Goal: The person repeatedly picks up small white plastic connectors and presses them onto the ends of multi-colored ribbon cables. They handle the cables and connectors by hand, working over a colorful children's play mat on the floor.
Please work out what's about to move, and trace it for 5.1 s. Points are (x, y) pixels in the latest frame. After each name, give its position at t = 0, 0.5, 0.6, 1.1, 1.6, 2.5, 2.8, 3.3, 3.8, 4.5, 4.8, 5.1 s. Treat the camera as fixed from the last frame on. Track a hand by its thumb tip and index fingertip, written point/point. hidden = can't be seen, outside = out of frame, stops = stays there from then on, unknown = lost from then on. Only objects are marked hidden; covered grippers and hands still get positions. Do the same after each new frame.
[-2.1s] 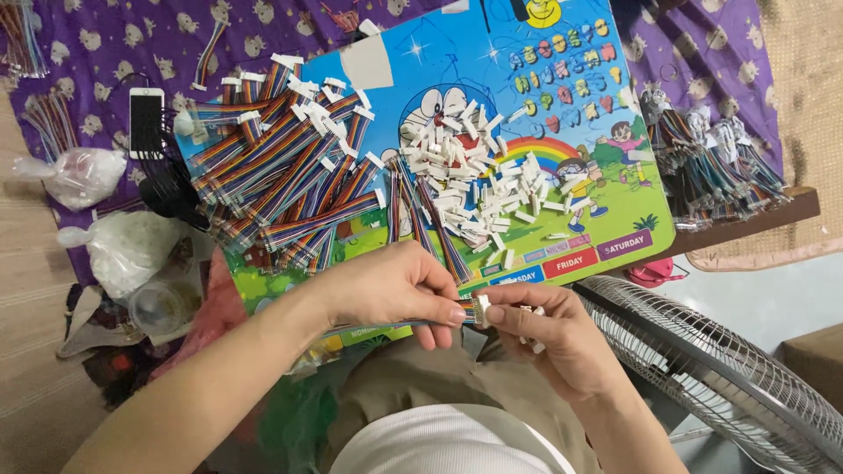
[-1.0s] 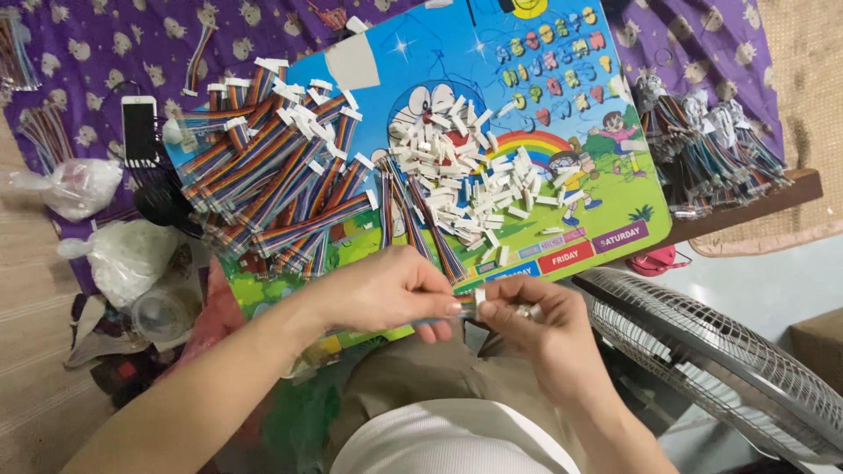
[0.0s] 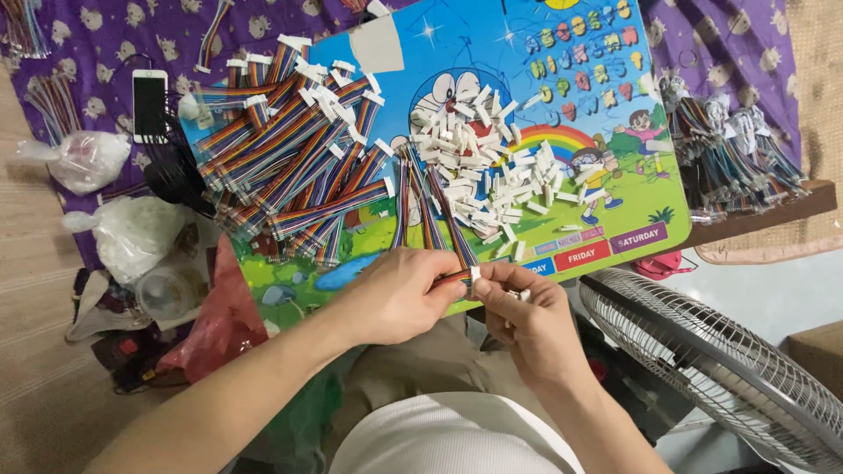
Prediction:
rainbow ribbon cable: (411, 288) (311, 155) stops
rainbow ribbon cable: (402, 205) (402, 205) (402, 205) (434, 233) (457, 216) (447, 239) (445, 254) (440, 334) (414, 351) (389, 366) (412, 352) (413, 351)
small white plastic connector: (474, 276) (359, 110) stops
handful of white connectors: (519, 296) hidden hidden hidden hidden (525, 327) hidden hidden hidden hidden hidden hidden
left hand: (460, 287)/(429, 296) (389, 200)/(382, 194) (414, 253)/(396, 234) (441, 250)/(438, 258) (464, 273)/(472, 264) (467, 236)/(479, 251) (436, 179)/(455, 183) (502, 283)/(488, 305) (483, 303)/(484, 312) (476, 306)/(452, 325) (480, 305)/(477, 318) (473, 310)/(481, 324)
right hand: (478, 283)/(478, 280) (503, 262)/(493, 279) (490, 275)/(482, 287) (449, 283)/(441, 290) (468, 299)/(482, 325) (476, 311)/(488, 338) (479, 326)/(481, 351) (504, 257)/(484, 257) (495, 256)/(533, 314) (488, 269)/(523, 328) (501, 267)/(535, 319) (476, 279)/(463, 292)

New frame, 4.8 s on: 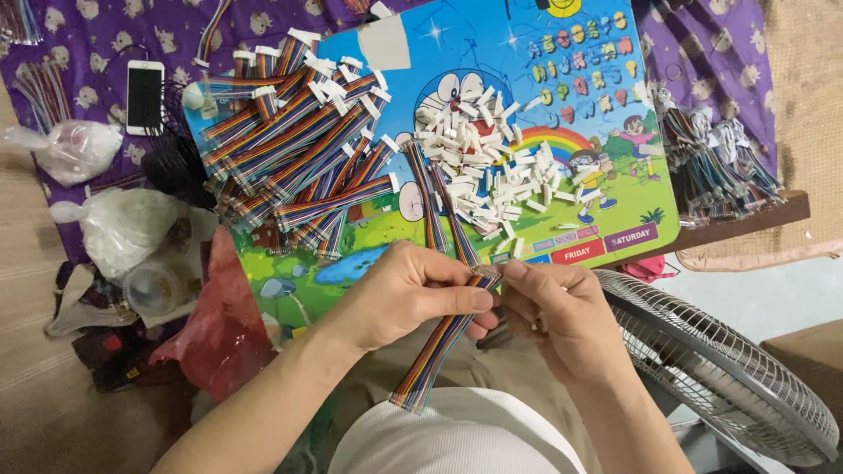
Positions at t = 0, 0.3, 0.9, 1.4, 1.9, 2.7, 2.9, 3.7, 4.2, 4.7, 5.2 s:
rainbow ribbon cable: (445, 336) (442, 338) (422, 314) (425, 332) (402, 326) (401, 322) (402, 319) (405, 314) (412, 309) (423, 283) (420, 283)
small white plastic connector: hidden hidden hidden (478, 292) (494, 299) (494, 307) (496, 306) (489, 296) (496, 288) (499, 273) (490, 274)
handful of white connectors: hidden hidden (526, 310) (515, 310) (543, 331) (548, 332) (550, 331) (533, 304) (539, 303) (539, 294) (532, 291)
left hand: (489, 301)/(485, 314) (480, 307)/(488, 321) (470, 285)/(472, 294) (474, 314)/(476, 326) (476, 316)/(467, 331) (476, 318)/(457, 335) (479, 311)/(461, 330) (477, 306)/(460, 322) (481, 296)/(465, 320) (499, 283)/(469, 305) (473, 293)/(468, 303)
right hand: (509, 265)/(541, 315) (486, 277)/(471, 290) (510, 284)/(489, 262) (478, 292)/(470, 299) (502, 311)/(493, 304) (507, 311)/(493, 296) (506, 313)/(497, 297) (490, 303)/(488, 303) (494, 297)/(495, 295) (498, 284)/(497, 282) (490, 286)/(490, 278)

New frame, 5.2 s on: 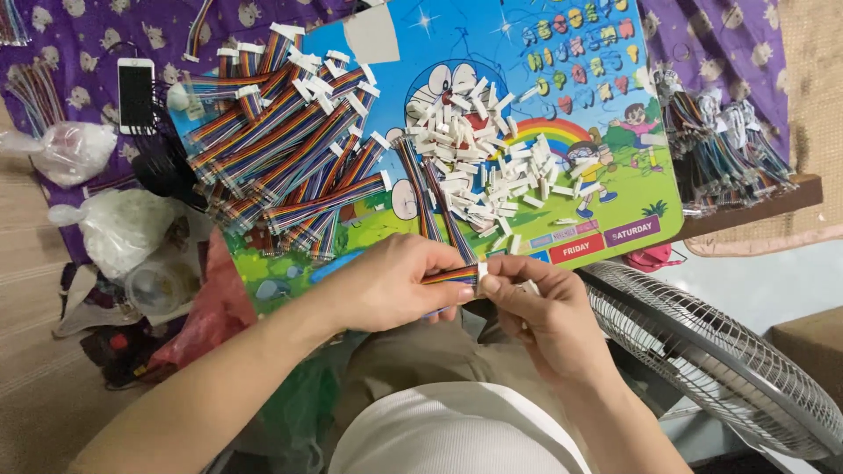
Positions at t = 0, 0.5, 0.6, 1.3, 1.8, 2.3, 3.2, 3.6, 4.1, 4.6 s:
rainbow ribbon cable: (411, 283) (416, 284) (420, 281) (405, 271) (306, 143) stops
rainbow ribbon cable: (447, 212) (447, 212) (447, 212) (447, 212) (449, 216) (445, 217) (478, 210) (487, 222) (497, 242) (503, 254)
small white plastic connector: (482, 273) (486, 271) (491, 267) (494, 267) (375, 139) stops
handful of white connectors: (527, 288) (528, 290) (534, 285) (537, 280) hidden hidden (546, 308) (563, 315) (576, 334) (588, 341)
left hand: (464, 293)/(460, 302) (467, 277)/(453, 292) (475, 278)/(471, 279) (479, 281)/(469, 282) (406, 193)/(407, 192) (458, 247)/(459, 257) (330, 313)/(330, 310) (261, 360)/(263, 350) (378, 313)/(382, 326) (383, 320)/(399, 320)
right hand: (484, 284)/(484, 275) (486, 280)/(488, 272) (493, 278)/(493, 271) (496, 274)/(490, 269) (456, 275)/(478, 256) (469, 275)/(477, 286) (516, 275)/(526, 281) (532, 279)/(530, 287) (544, 299)/(546, 314) (548, 308)/(554, 330)

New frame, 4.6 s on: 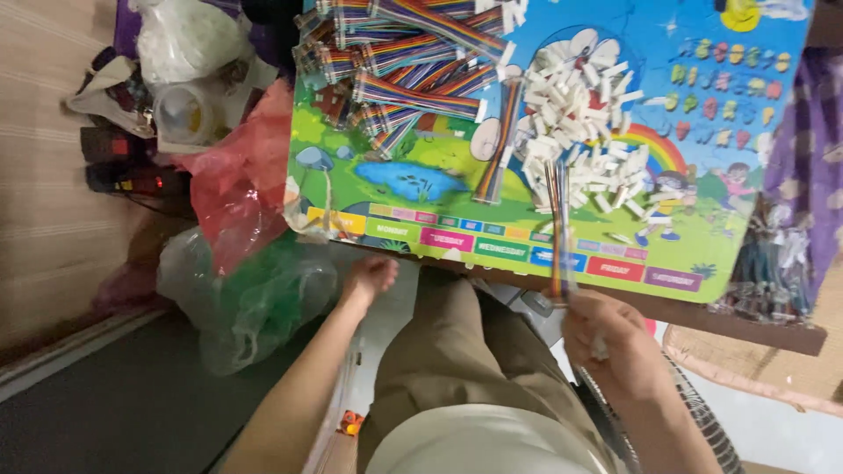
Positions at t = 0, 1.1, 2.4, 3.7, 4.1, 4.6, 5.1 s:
rainbow ribbon cable: (558, 232) (540, 222) (646, 343) (607, 298) (588, 331) (570, 330) (572, 325)
small white plastic connector: hidden hidden hidden hidden (603, 271) (604, 280) (605, 288)
handful of white connectors: (599, 348) hidden (741, 327) (675, 288) hidden hidden hidden
left hand: (379, 259)/(394, 265) (589, 280)/(584, 294) (698, 305)/(689, 319) (641, 273)/(637, 290) (633, 316)/(629, 328) (633, 325)/(624, 335) (638, 319)/(623, 333)
right hand: (574, 302)/(570, 324) (547, 302)/(549, 319) (710, 254)/(725, 326) (657, 248)/(648, 245) (634, 272)/(609, 258) (605, 280)/(588, 300) (621, 316)/(606, 278)

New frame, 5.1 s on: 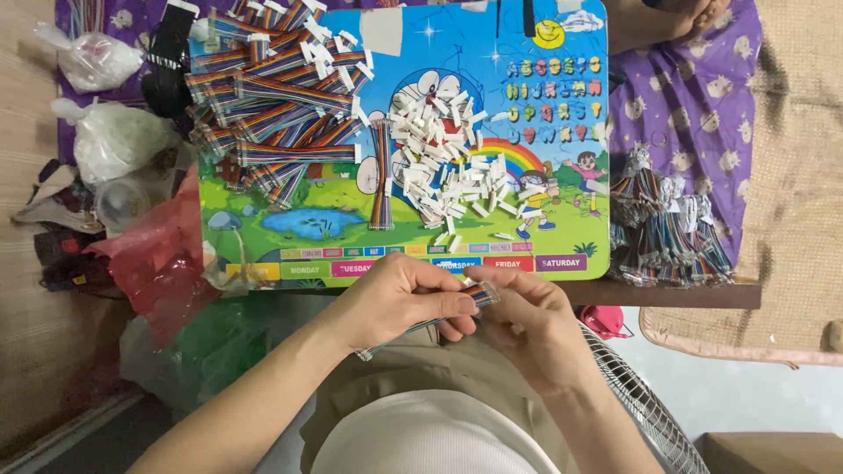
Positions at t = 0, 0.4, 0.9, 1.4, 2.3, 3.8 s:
rainbow ribbon cable: (424, 321) (413, 326) (398, 322) (397, 318) (398, 314) (396, 311)
small white plastic connector: (470, 284) (488, 301) (486, 306) (482, 309) (477, 292) (456, 296)
left hand: (474, 304)/(473, 320) (468, 324)/(470, 332) (457, 325)/(457, 329) (452, 320)/(455, 323) (461, 310)/(448, 322) (441, 308)/(416, 320)
right hand: (488, 306)/(470, 275) (497, 312)/(485, 297) (498, 312)/(482, 294) (491, 311)/(477, 295) (481, 295)/(482, 302) (458, 307)/(457, 307)

